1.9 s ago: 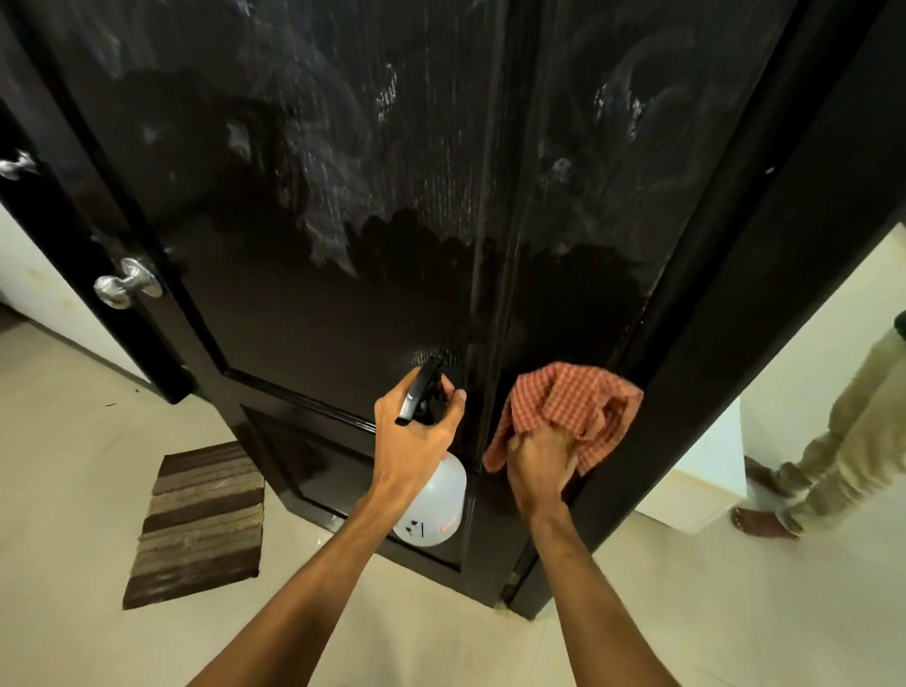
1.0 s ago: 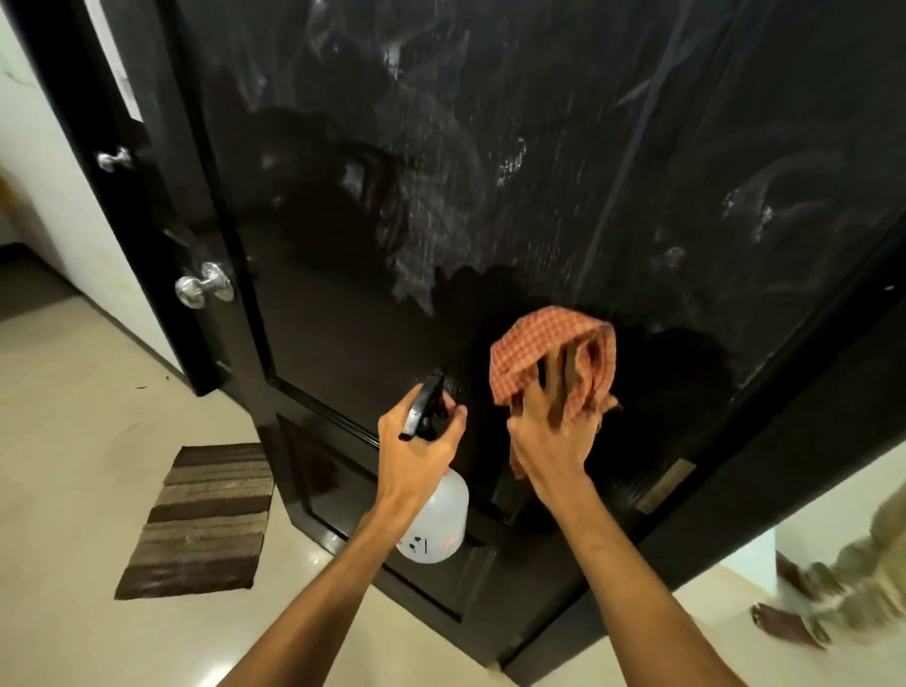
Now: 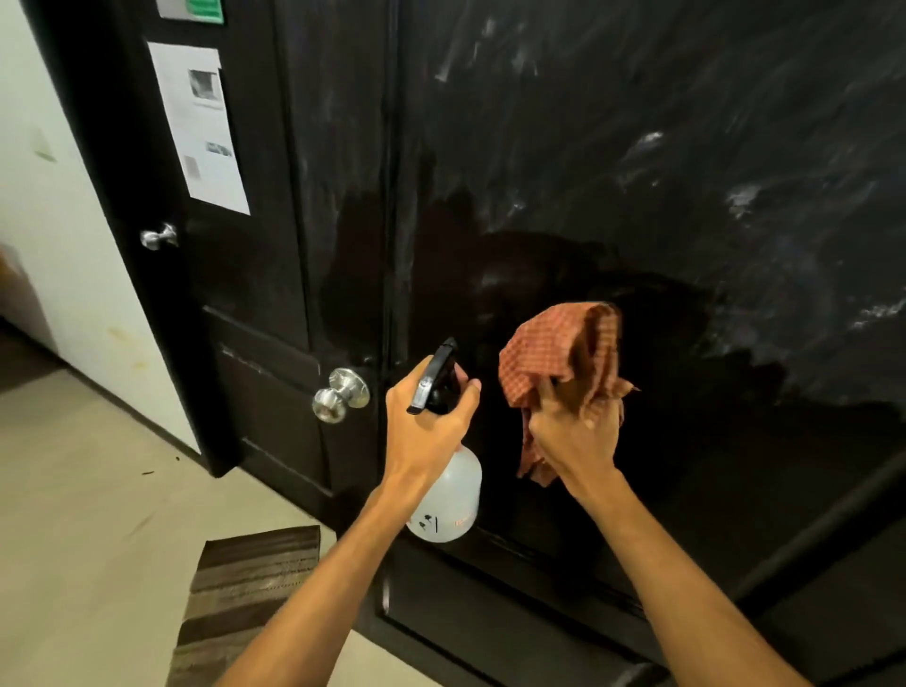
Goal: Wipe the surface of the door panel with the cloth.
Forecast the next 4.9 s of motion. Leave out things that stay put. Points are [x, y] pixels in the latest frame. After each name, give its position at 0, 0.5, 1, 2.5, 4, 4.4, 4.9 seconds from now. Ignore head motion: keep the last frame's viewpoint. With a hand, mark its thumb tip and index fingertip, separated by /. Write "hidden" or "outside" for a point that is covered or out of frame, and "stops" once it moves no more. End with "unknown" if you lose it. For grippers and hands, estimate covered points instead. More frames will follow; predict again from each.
white spray bottle with black trigger: [444, 470] [362, 437] [310, 435] [336, 369] [663, 451] [744, 481] [820, 511]
orange checkered cloth: [563, 371] [424, 324] [341, 253] [499, 175] outside outside outside
left hand: [475, 379]/[474, 378] [383, 344]/[376, 347] [321, 348]/[312, 357] [355, 275]/[347, 281] [718, 355]/[705, 354] [810, 380]/[789, 381] [887, 403]/[869, 404]
right hand: [553, 382]/[552, 353] [435, 324]/[415, 290] [359, 273]/[320, 230] [523, 191]/[516, 132] [840, 344]/outside [899, 341]/outside outside

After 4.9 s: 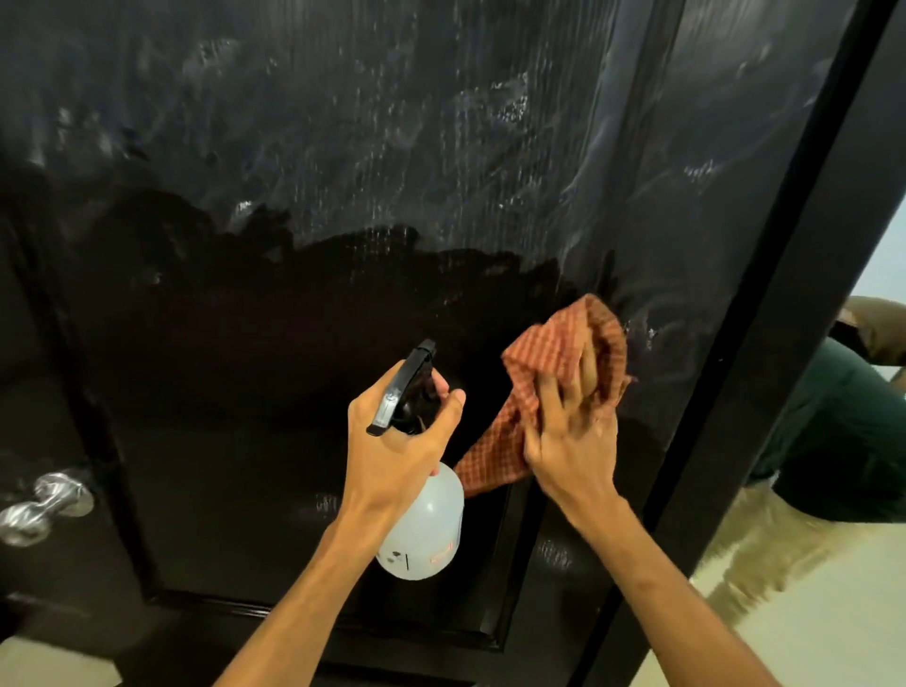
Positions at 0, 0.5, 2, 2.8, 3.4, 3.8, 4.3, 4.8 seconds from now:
white spray bottle with black trigger: [422, 496] [460, 527] [475, 526] [146, 422] outside outside outside outside
orange checkered cloth: [556, 382] [575, 417] [532, 242] [273, 204] [41, 91] outside outside outside
left hand: [457, 393]/[446, 397] [490, 410]/[479, 418] [469, 401]/[456, 412] [164, 291]/[150, 302] outside outside outside outside
right hand: [536, 393]/[549, 346] [587, 421]/[551, 370] [545, 273]/[544, 186] [292, 227]/[235, 133] [57, 94]/outside outside outside outside

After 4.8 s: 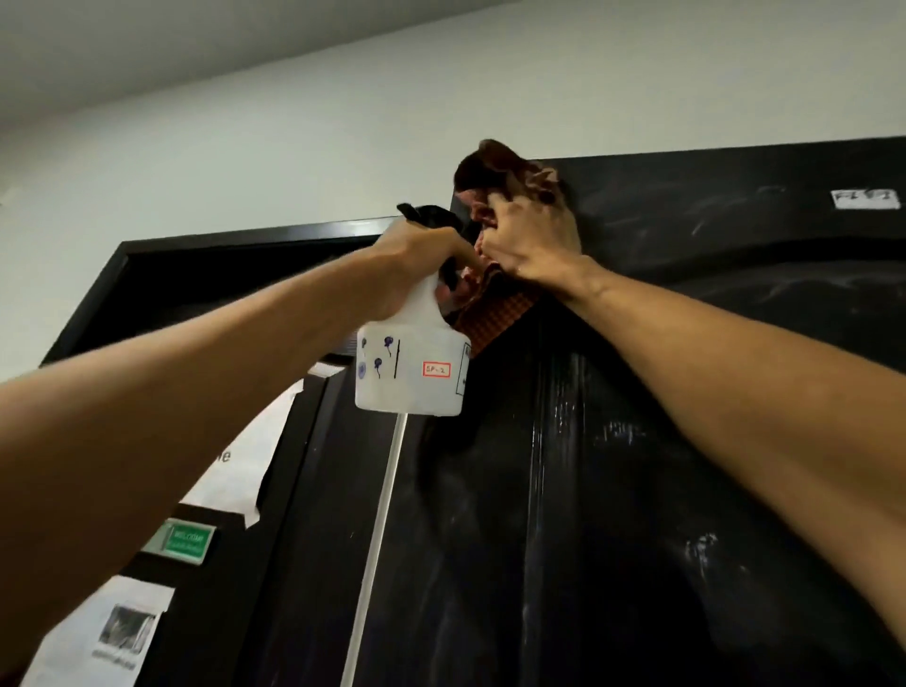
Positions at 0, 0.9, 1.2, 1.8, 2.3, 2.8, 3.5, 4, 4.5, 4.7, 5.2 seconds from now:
white spray bottle with black trigger: [413, 340] [523, 286] [607, 292] [441, 273] [370, 276] [600, 268] outside outside [878, 233] outside outside
orange checkered cloth: [500, 241] [749, 223] [775, 243] [592, 237] [468, 281] [783, 260] outside outside outside outside outside
left hand: [476, 268]/[467, 267] [605, 218]/[592, 222] [689, 217]/[675, 220] [511, 215]/[501, 210] [438, 215]/[426, 214] [703, 188]/[680, 188] outside outside outside outside outside
right hand: [487, 226]/[496, 217] [747, 191]/[751, 170] [787, 207]/[781, 176] [590, 208]/[581, 172] [450, 256]/[438, 231] [818, 231]/[793, 184] outside outside outside/[890, 174] outside outside

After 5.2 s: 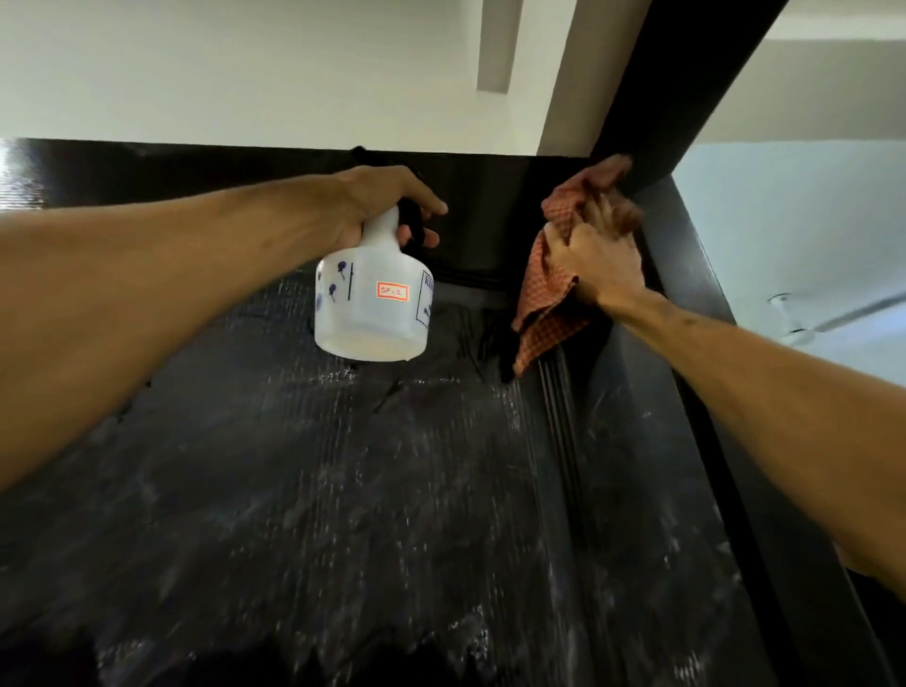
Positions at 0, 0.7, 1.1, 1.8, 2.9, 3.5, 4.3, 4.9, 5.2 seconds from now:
white spray bottle with black trigger: [375, 278] [101, 266] outside outside outside outside [207, 357] [352, 363] [430, 360]
orange checkered cloth: [566, 262] [368, 305] [121, 371] outside outside [170, 333] [389, 340] [551, 333] [597, 371]
left hand: [438, 214]/[424, 215] [174, 190]/[163, 194] outside outside outside [37, 280]/[32, 290] [288, 267]/[284, 270] [429, 279]/[421, 283] [498, 278]/[490, 282]
right hand: [547, 225]/[560, 204] [333, 255]/[353, 213] [75, 327]/[81, 281] outside outside [145, 289]/[184, 242] [374, 298]/[406, 275] [560, 301]/[552, 258] [597, 319]/[588, 274]

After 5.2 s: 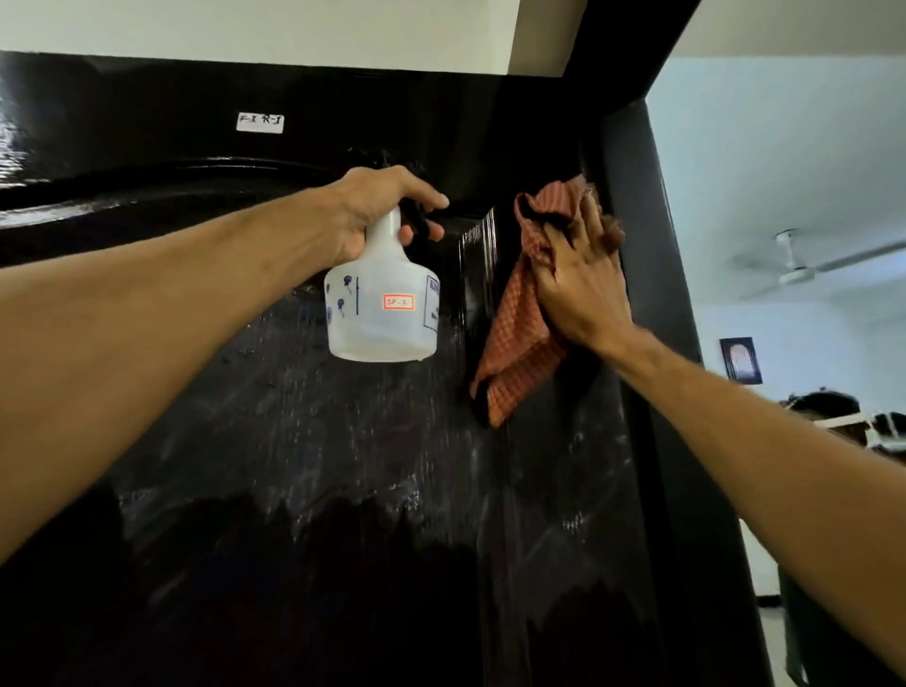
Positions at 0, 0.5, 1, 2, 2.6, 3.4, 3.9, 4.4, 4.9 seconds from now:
white spray bottle with black trigger: [382, 280] [312, 354] [76, 389] outside outside outside outside outside outside
orange checkered cloth: [538, 295] [492, 410] [368, 319] outside outside outside outside outside outside
left hand: [443, 205]/[438, 208] [376, 268]/[368, 272] [159, 290]/[160, 296] outside outside outside outside outside outside
right hand: [539, 247]/[536, 203] [466, 357]/[457, 299] [341, 281]/[371, 237] outside outside outside outside outside outside

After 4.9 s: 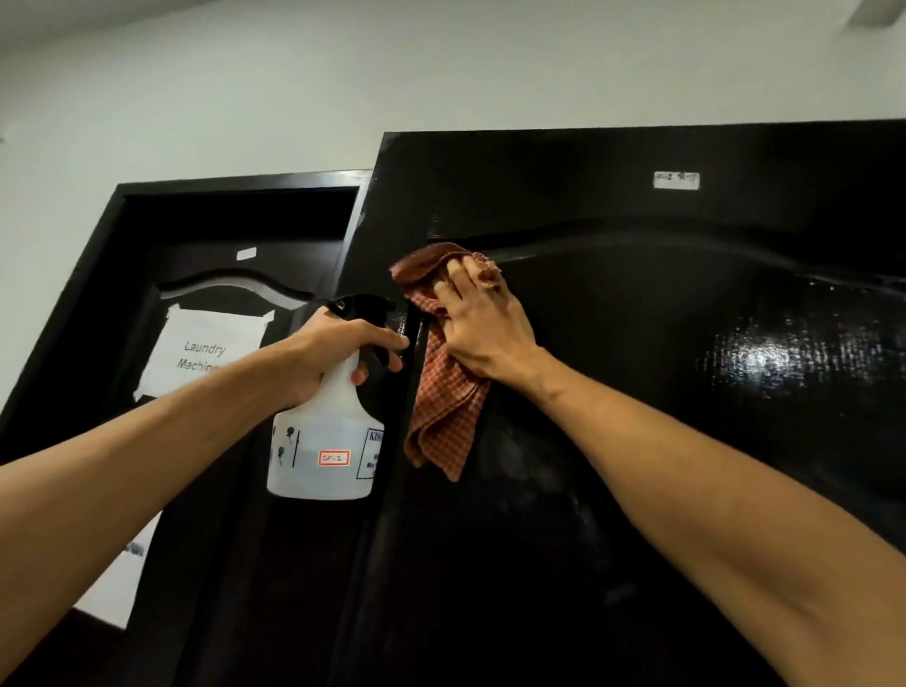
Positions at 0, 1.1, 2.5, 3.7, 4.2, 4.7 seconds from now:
white spray bottle with black trigger: [328, 421] [617, 365] [784, 668] [380, 671] [320, 674] outside
orange checkered cloth: [447, 351] [794, 358] outside [552, 513] [473, 615] [712, 582]
left hand: [405, 342]/[395, 360] [707, 290]/[686, 293] [877, 559]/[866, 569] [467, 541]/[445, 545] [415, 537]/[398, 545] [616, 581]/[595, 586]
right hand: [446, 316]/[440, 284] [813, 293]/[824, 267] outside [539, 472]/[548, 413] [456, 567]/[436, 501] [706, 525]/[698, 461]

